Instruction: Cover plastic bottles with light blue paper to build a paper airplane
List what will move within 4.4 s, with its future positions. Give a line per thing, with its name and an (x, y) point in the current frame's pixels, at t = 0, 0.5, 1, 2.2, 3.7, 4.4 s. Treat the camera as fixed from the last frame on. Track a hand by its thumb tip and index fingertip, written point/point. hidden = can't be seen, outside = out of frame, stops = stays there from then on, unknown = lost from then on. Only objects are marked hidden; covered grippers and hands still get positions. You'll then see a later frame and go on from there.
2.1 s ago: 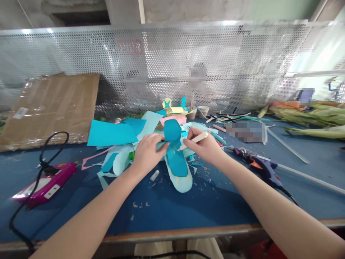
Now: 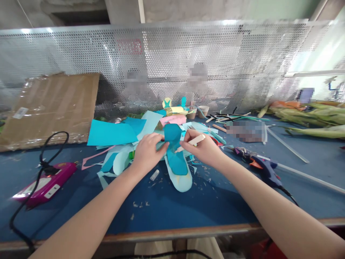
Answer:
right hand: (181, 144)/(189, 146) (184, 143)/(191, 145) (181, 141)/(189, 143) (183, 143)/(189, 146) (185, 138)/(192, 142) (186, 138)/(192, 141)

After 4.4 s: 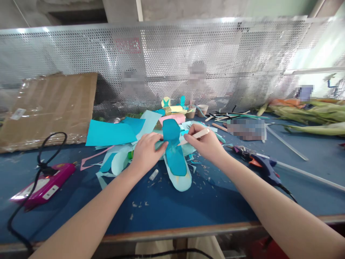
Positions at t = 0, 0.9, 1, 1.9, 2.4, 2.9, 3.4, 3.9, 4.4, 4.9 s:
white marker pen: (194, 137) (193, 139) (193, 137) (193, 138) (188, 146) stops
right hand: (185, 137)/(191, 140) (185, 138)/(191, 141) (185, 138)/(191, 141) (185, 138)/(191, 141) (178, 146)/(186, 148) (176, 145)/(184, 148) (176, 147)/(184, 149) (176, 149)/(184, 152) stops

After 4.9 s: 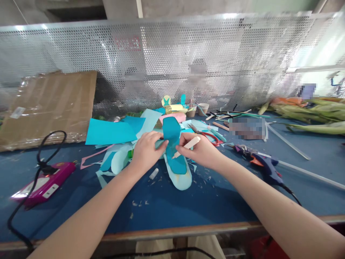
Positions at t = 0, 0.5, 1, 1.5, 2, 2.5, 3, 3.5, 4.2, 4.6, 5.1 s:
white marker pen: (187, 147) (188, 145) (188, 144) (188, 144) (187, 146) (187, 145) (192, 141) (190, 143) (190, 143) (191, 143) (192, 140)
right hand: (177, 148)/(185, 150) (178, 148)/(185, 150) (177, 145)/(186, 148) (178, 146)/(186, 148) (177, 146)/(185, 149) (177, 147)/(185, 149) (184, 142)/(191, 145) (182, 145)/(188, 147) (182, 145)/(188, 147) (183, 144)/(188, 146) (184, 142)/(190, 144)

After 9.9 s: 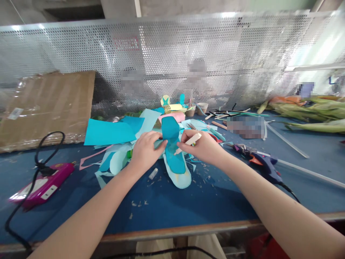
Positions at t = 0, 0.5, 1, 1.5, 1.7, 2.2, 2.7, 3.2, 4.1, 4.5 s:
white marker pen: (188, 143) (191, 140) (189, 142) (191, 141) (191, 141) (189, 143) (190, 142) (191, 143) (216, 119) (195, 136)
left hand: (165, 141)/(163, 140) (165, 141)/(163, 141) (165, 141)/(163, 140) (165, 141)/(162, 142) (165, 141)/(162, 141) (165, 141)/(163, 140) (165, 141)/(163, 141) (165, 141)/(163, 140) (167, 142)/(164, 140) (161, 148)/(164, 134)
right hand: (180, 146)/(187, 148) (183, 142)/(188, 145) (182, 144)/(188, 146) (184, 143)/(189, 145) (184, 143)/(189, 146) (181, 146)/(188, 148) (184, 146)/(190, 148) (184, 147)/(191, 148) (210, 109)/(206, 116) (186, 136)/(189, 135)

